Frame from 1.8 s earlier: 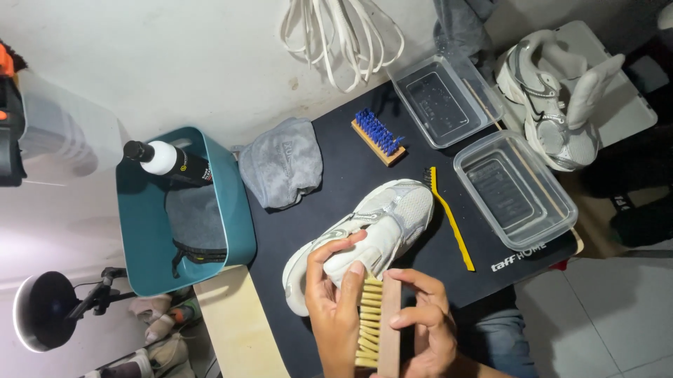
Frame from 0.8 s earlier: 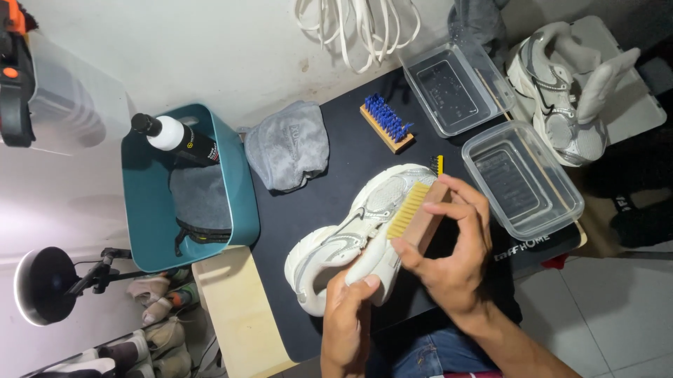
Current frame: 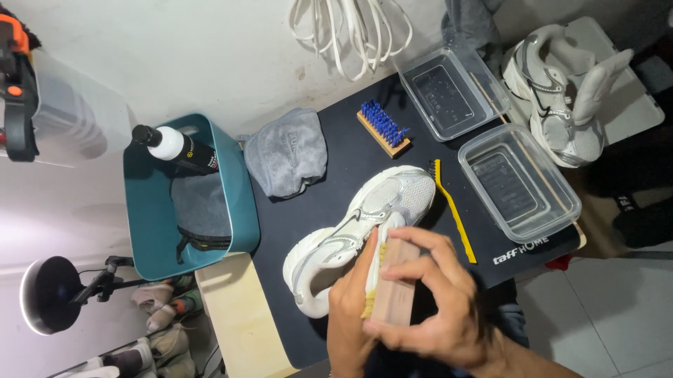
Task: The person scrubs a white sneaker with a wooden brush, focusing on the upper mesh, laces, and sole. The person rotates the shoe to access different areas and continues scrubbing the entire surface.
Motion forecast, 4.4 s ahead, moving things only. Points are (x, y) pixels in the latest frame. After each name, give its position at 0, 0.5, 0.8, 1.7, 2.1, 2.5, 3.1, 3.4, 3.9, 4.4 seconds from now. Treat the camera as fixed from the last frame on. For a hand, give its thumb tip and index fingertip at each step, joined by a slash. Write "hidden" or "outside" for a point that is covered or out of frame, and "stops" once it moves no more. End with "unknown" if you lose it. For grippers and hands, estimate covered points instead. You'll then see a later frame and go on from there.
white and silver sneaker: (355, 233) (353, 231) (353, 231) (358, 226) (358, 236) (360, 240) (367, 262) (385, 269) (372, 271) (351, 267)
wooden brush with yellow bristles: (391, 281) (392, 256) (430, 193) (420, 215) (404, 245) (439, 187) (484, 214) (489, 241) (467, 267) (390, 332)
left hand: (376, 278)/(373, 231) (371, 289)/(374, 246) (370, 257)/(367, 230) (364, 237)/(379, 231) (358, 241)/(380, 225) (343, 245)/(373, 220) (371, 289)/(381, 264) (374, 292)/(383, 253) (343, 265)/(323, 295) (342, 245)/(324, 274)
right hand: (369, 314)/(391, 260) (370, 290)/(390, 236) (398, 216)/(431, 186) (391, 248)/(420, 202) (378, 271)/(405, 224) (397, 224)/(432, 191) (496, 247)/(501, 199) (532, 245)/(492, 217) (504, 276)/(463, 248) (392, 370)/(382, 326)

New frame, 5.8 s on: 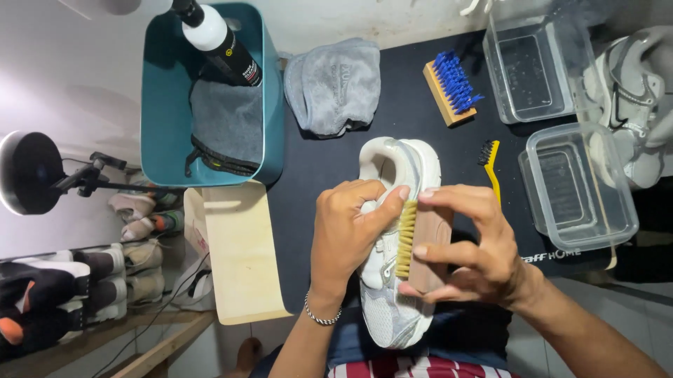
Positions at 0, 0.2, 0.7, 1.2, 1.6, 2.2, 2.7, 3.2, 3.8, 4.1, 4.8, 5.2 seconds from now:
white and silver sneaker: (391, 244) (397, 242) (405, 233) (409, 204) (406, 206) (396, 208) (413, 228) (398, 230) (427, 234) (428, 232) (443, 198) (412, 223)
wooden brush with yellow bristles: (423, 244) (396, 334) (575, 193) outside (597, 190) (598, 188) (570, 191) (468, 164) (474, 188) (474, 181) (417, 273) (429, 264)
left hand: (404, 189)/(362, 220) (406, 190)/(362, 222) (398, 180)/(370, 210) (398, 141)/(363, 169) (388, 144)/(355, 173) (379, 148)/(348, 177) (406, 171)/(369, 198) (405, 169)/(368, 196) (447, 172)/(405, 204) (439, 172)/(397, 203) (429, 172)/(390, 207) (418, 169)/(377, 200)
right hand: (398, 310)/(412, 268) (384, 372)/(389, 336) (653, 196)/(567, 165) outside/(642, 164) (579, 240)/(593, 159) (577, 238)/(598, 155) (541, 248)/(608, 173) (418, 219)/(476, 187) (436, 234)/(501, 193) (434, 229)/(494, 186) (388, 295)/(443, 250) (403, 294)/(455, 252)

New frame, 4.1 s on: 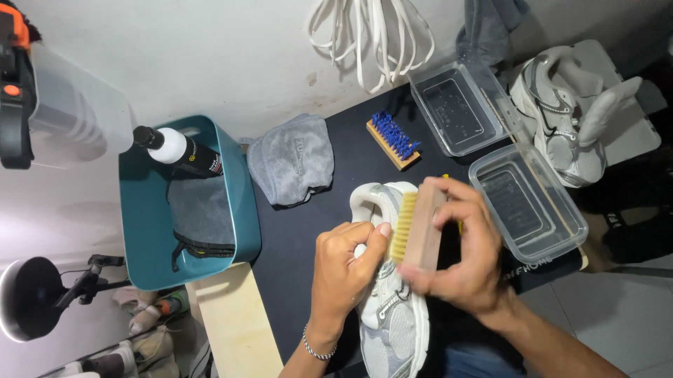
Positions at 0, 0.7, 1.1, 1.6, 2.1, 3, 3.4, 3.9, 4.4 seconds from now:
white and silver sneaker: (389, 283) (394, 250) (373, 278) (367, 292) (365, 294) (373, 299) (368, 297) (363, 272) (353, 278)
wooden brush with yellow bristles: (417, 229) (384, 328) (397, 313) (403, 274) (393, 290) (399, 257) (399, 277) (383, 339) (383, 304)
left hand: (386, 227)/(356, 262) (376, 230)/(351, 268) (367, 227)/(338, 263) (373, 237)/(337, 260) (372, 235)/(334, 261) (373, 236)/(336, 261) (372, 235)/(336, 262) (368, 219)/(331, 238) (378, 225)/(343, 246)
right hand: (394, 279)/(434, 230) (363, 355)/(401, 301) (381, 348)/(417, 297) (386, 310)/(423, 265) (370, 346)/(409, 299) (375, 326)/(415, 277) (386, 319)/(417, 279) (367, 375)/(403, 333) (360, 354)/(401, 317)

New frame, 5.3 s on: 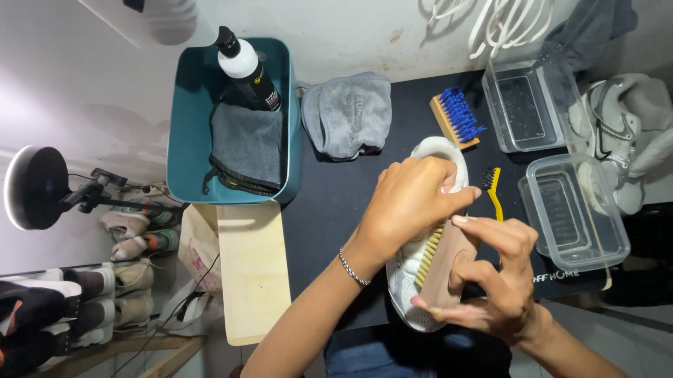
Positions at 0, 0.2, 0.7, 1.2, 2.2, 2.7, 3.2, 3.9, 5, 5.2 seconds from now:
white and silver sneaker: (414, 248) (435, 245) (429, 245) (416, 234) (422, 229) (408, 229) (408, 233) (408, 222) (437, 244) (450, 197)
wooden brush with yellow bristles: (444, 265) (430, 305) (468, 258) (450, 260) (466, 194) (450, 216) (450, 202) (431, 249) (466, 176) (436, 240)
left hand: (476, 197)/(431, 201) (472, 201)/(430, 201) (460, 194)/(420, 192) (428, 183)/(389, 186) (424, 172)/(395, 190) (420, 174)/(392, 185) (415, 175)/(379, 182) (420, 172)/(384, 191) (433, 168)/(397, 200) (423, 161)/(394, 198)
right hand: (407, 309)/(451, 289) (403, 341)/(444, 318) (447, 295)/(491, 268) (435, 310)/(470, 277) (427, 243)/(478, 228) (421, 249)/(469, 229) (423, 239)/(467, 219) (402, 279)/(457, 251) (427, 225)/(476, 206) (410, 278)/(463, 244)

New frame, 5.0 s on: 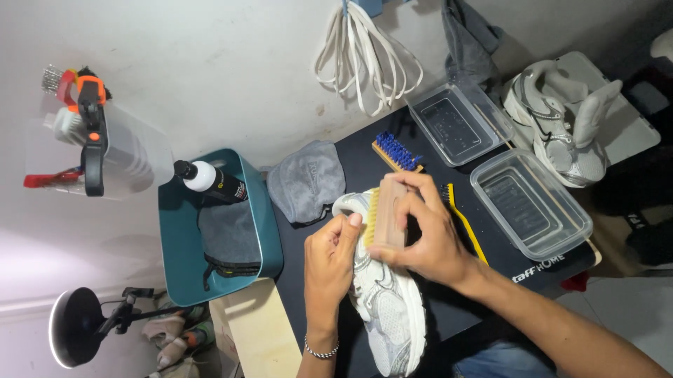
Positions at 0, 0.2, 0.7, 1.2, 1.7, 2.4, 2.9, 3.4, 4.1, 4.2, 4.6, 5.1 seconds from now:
white and silver sneaker: (383, 281) (382, 236) (382, 284) (379, 281) (371, 281) (370, 285) (378, 283) (373, 283) (394, 281) (392, 277) (389, 288) (377, 286)
wooden brush with yellow bristles: (386, 216) (374, 282) (377, 211) (410, 195) (434, 193) (395, 260) (386, 195) (406, 274) (414, 244) (401, 206) (421, 199) (382, 220)
left hand: (358, 218)/(339, 254) (348, 215)/(336, 253) (343, 215)/(336, 254) (357, 224)/(347, 256) (326, 232)/(332, 239) (362, 243)/(369, 249) (370, 243)/(380, 239) (373, 249)/(377, 245) (400, 239)/(387, 204) (401, 238)/(380, 207) (395, 252)/(372, 231) (363, 250)/(358, 248)
right hand: (369, 268)/(403, 238) (360, 323)/(398, 277) (362, 257)/(395, 229) (438, 189)/(427, 183) (480, 185)/(440, 178) (393, 306)/(401, 245) (385, 210)/(392, 173) (403, 316)/(418, 254) (409, 281)/(409, 206) (403, 250)/(401, 174) (417, 213)/(431, 167) (375, 272)/(392, 209)

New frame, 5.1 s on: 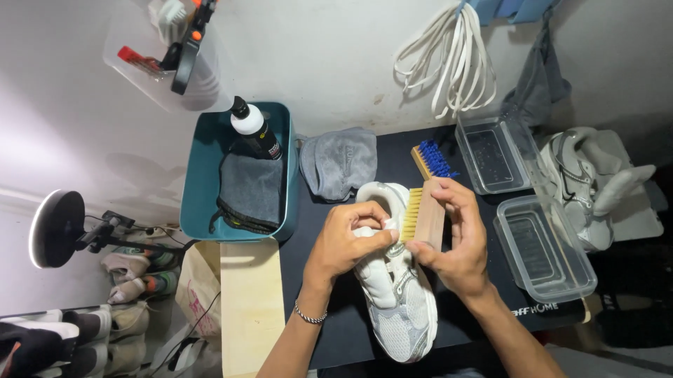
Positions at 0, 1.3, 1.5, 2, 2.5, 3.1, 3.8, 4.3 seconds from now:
white and silver sneaker: (395, 275) (380, 279) (378, 280) (377, 282) (374, 279) (375, 270) (385, 278) (385, 277)
wooden brush with yellow bristles: (423, 215) (398, 323) (403, 309) (396, 321) (403, 293) (432, 209) (418, 244) (410, 280)
left hand: (393, 238)/(387, 234) (409, 235)/(389, 242) (413, 237)/(393, 244) (411, 236)/(393, 246) (394, 220)/(377, 237) (387, 214)/(374, 225) (398, 218)/(384, 240) (399, 218)/(382, 240)
right hand: (400, 261)/(435, 208) (380, 363)/(395, 326) (382, 348)/(400, 311) (375, 362)/(390, 326) (381, 324)/(401, 285) (407, 241)/(433, 214) (390, 279)/(412, 245) (389, 317)/(403, 280)

